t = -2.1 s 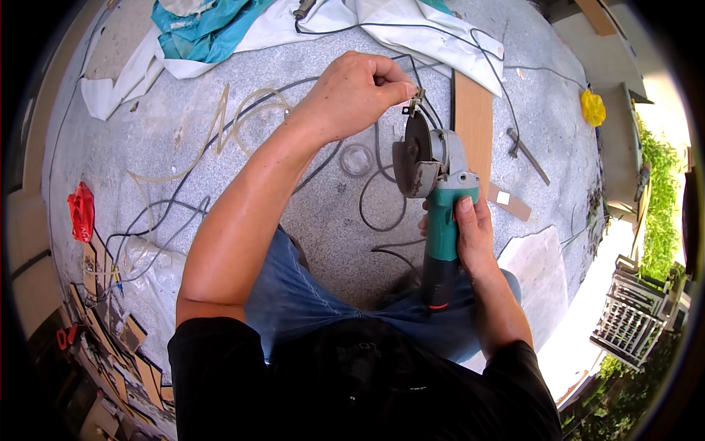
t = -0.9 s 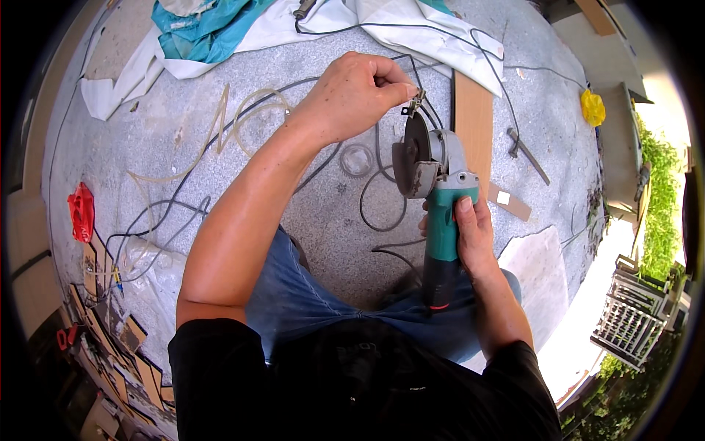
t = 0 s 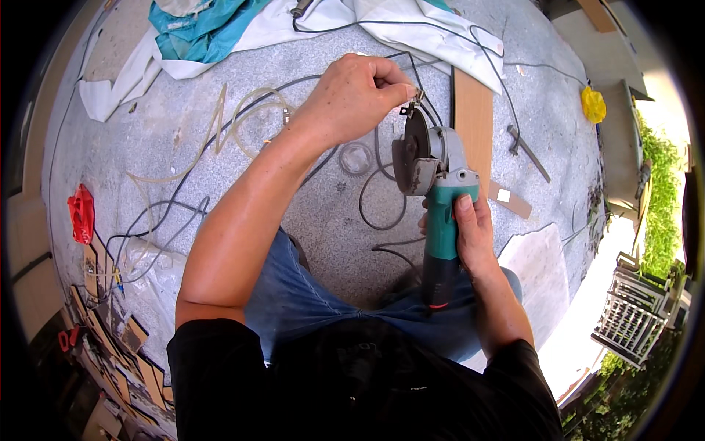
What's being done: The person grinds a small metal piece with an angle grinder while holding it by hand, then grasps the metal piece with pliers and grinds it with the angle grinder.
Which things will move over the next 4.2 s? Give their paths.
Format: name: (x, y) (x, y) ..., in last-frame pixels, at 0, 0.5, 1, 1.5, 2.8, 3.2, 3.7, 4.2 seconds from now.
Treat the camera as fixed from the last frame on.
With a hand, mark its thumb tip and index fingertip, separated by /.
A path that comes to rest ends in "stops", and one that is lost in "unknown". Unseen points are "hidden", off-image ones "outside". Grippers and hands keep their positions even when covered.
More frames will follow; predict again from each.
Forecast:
teal angle grinder: (443, 195) (442, 195) (447, 194) (445, 195) (455, 201) stops
left hand: (409, 92)/(399, 93) (403, 86)/(395, 85) (410, 90)/(402, 91) (411, 91)/(403, 94) (419, 93)/(410, 93) (416, 91)/(406, 90) (415, 86)/(408, 85) (418, 90)/(412, 87)
right hand: (466, 193)/(443, 179) (455, 194)/(452, 166) (458, 194)/(455, 165) (458, 195)/(455, 165) (474, 201)/(465, 167) stops

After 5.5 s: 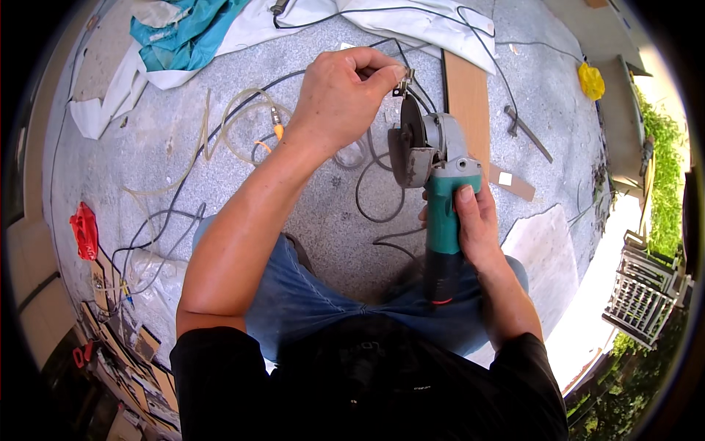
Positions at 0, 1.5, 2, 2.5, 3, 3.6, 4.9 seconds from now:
teal angle grinder: (444, 185) (465, 191) (468, 201) (466, 201) (465, 200) (466, 193) (445, 192)
small metal bracket: (403, 83) (390, 59) (407, 82) (405, 92) (404, 97) (401, 75) (409, 84)
left hand: (400, 74)/(390, 73) (381, 51)/(385, 46) (404, 73)/(402, 72) (398, 85)/(401, 81) (402, 90)/(402, 86) (395, 66)/(394, 66) (406, 71)/(400, 78)
right hand: (460, 186)/(452, 153) (491, 192)/(468, 157) (494, 202)/(471, 157) (492, 205)/(467, 158) (492, 203)/(468, 159) (490, 196)/(472, 156) (467, 193)/(455, 157)

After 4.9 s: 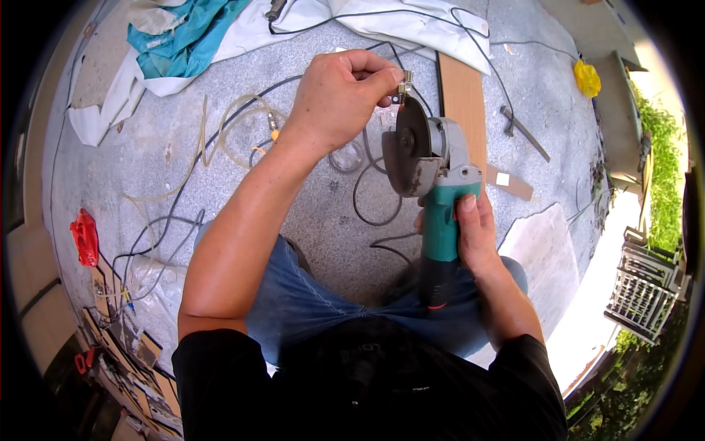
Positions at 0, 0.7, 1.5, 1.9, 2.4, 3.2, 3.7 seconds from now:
left hand: (398, 75)/(393, 81) (393, 77)/(387, 80) (402, 80)/(391, 82) (403, 82)/(390, 84) (383, 68)/(379, 75) (397, 78)/(392, 81) (400, 76)/(391, 81)

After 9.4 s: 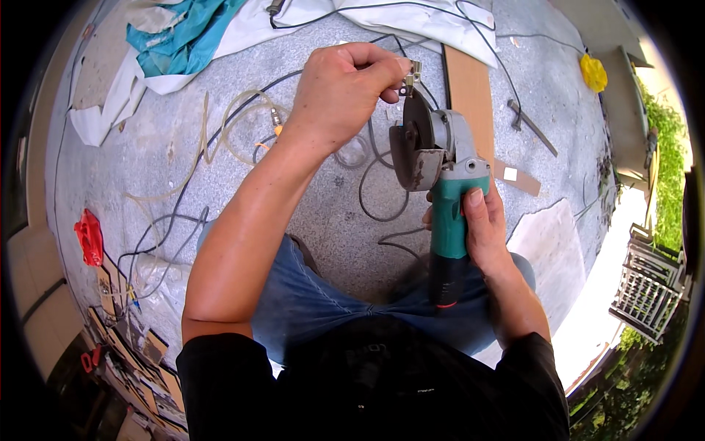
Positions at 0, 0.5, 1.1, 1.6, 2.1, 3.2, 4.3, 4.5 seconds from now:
teal angle grinder: (448, 187) (449, 188) (451, 193) (463, 195) (462, 198) (457, 197) stops
small metal bracket: (410, 78) (412, 81) (383, 52) (384, 62) (402, 84) (414, 90) (413, 84) (416, 84)
left hand: (406, 67)/(403, 75) (408, 70)/(402, 79) (370, 38)/(375, 42) (362, 45)/(381, 47) (395, 73)/(396, 72) (413, 80)/(407, 84) (408, 70)/(406, 79) (411, 72)/(409, 81)
right hand: (468, 187)/(454, 154) (469, 187)/(454, 154) (478, 189)/(452, 170) (492, 205)/(472, 157) (486, 207)/(463, 159) (480, 199)/(462, 159) stops

